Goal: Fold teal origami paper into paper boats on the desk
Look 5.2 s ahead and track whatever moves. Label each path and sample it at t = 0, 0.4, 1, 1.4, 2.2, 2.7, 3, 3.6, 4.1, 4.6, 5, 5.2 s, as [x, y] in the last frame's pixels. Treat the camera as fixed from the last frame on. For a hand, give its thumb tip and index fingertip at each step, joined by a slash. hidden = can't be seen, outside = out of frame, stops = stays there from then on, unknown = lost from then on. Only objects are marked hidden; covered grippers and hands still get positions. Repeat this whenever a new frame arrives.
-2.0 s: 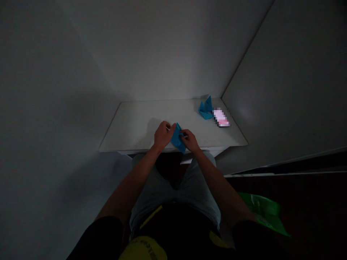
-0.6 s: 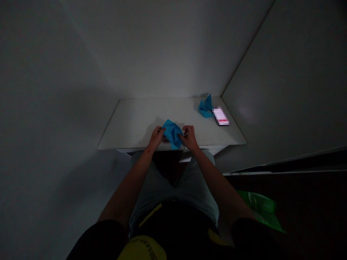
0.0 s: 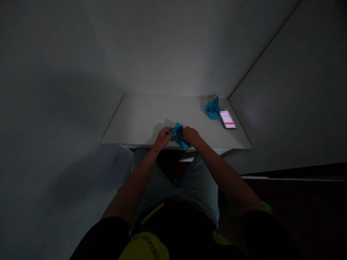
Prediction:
teal origami paper: [179, 136] [177, 135] [181, 130] [186, 129] [181, 134] [178, 132] [178, 130] [157, 123] [156, 121] [156, 122] [170, 123] [170, 125]
teal origami paper: [211, 113] [211, 113] [211, 113] [211, 113] [211, 113] [211, 113] [211, 113] [211, 113] [211, 111] [191, 122] [190, 134] [189, 138]
left hand: [175, 131]/[172, 133] [173, 129]/[170, 130] [169, 124]/[167, 128] [168, 124]/[166, 127] [181, 137]/[176, 126] [173, 129]/[165, 120] [169, 129]/[160, 119] [160, 132]/[156, 123] [165, 129]/[156, 122] [167, 129]/[156, 122] [180, 129]/[174, 124] [189, 130]/[185, 126]
right hand: [179, 137]/[182, 135] [183, 129]/[184, 129] [198, 125]/[198, 129] [208, 126]/[209, 128] [195, 125]/[194, 121] [185, 129]/[188, 120] [193, 125]/[197, 117] [194, 125]/[197, 119] [208, 119]/[213, 111] [198, 126]/[195, 126] [194, 133]/[191, 129] [193, 134]/[190, 129]

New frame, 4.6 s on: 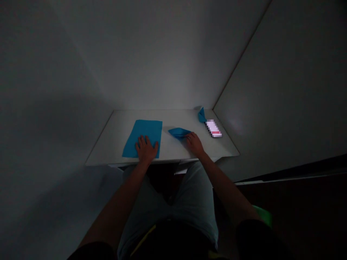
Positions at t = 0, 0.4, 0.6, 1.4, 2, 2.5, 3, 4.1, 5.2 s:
teal origami paper: [144, 137] [158, 139] stops
teal origami paper: [179, 134] [179, 147] [178, 150] [180, 148] [182, 144] [186, 141] stops
left hand: [156, 143]/[146, 137] [170, 142]/[163, 137] [178, 143]/[174, 138] [175, 144]/[174, 144] [179, 143]/[175, 135] [181, 144]/[184, 132] [183, 142]/[183, 130] [179, 141]/[176, 132] [179, 141]/[183, 132]
right hand: [186, 138]/[184, 137] [183, 145]/[180, 141] [182, 146]/[179, 141] [180, 140]/[183, 142] [188, 139]/[188, 141] [189, 137]/[188, 139] [190, 138]/[188, 141] [182, 142]/[185, 145] [181, 141]/[183, 139]

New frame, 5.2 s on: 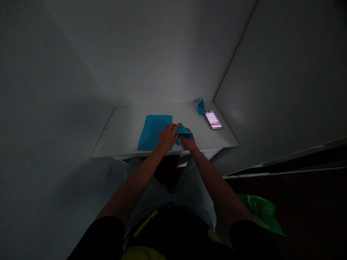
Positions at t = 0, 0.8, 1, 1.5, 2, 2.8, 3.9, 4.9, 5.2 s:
teal origami paper: [183, 133] [177, 137] [171, 141] [173, 147] [173, 152] [177, 159] [171, 148] [157, 146] [155, 134]
left hand: [176, 133]/[180, 124] [170, 135]/[176, 128] [166, 132]/[169, 127] [167, 136]/[168, 137] [167, 138]/[168, 135] [170, 146]/[170, 144] [146, 131]/[145, 133] [126, 138]/[125, 139] [130, 142]/[128, 143]
right hand: [179, 133]/[181, 131] [173, 139]/[174, 134] [174, 142]/[173, 136] [174, 137]/[174, 138] [173, 144]/[172, 145] [176, 148]/[176, 150] [186, 137]/[185, 133] [179, 134]/[183, 137] [173, 115]/[180, 113]

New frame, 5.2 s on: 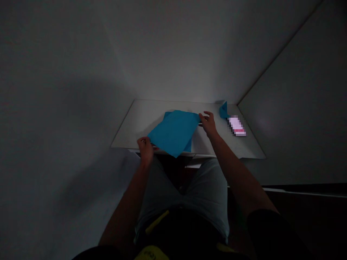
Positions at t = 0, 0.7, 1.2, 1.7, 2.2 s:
teal origami paper: [175, 132] [175, 131] [176, 130] [167, 129] [143, 128]
teal paper boat: [223, 110] [223, 110] [223, 110] [223, 110] [211, 112]
left hand: [148, 137]/[146, 138] [161, 143]/[158, 140] [186, 141]/[183, 132] [182, 138]/[175, 128] [156, 137]/[152, 127]
right hand: [197, 115]/[202, 113] [187, 140]/[187, 131] [193, 141]/[192, 138] [219, 118]/[222, 112] [215, 119]/[212, 118]

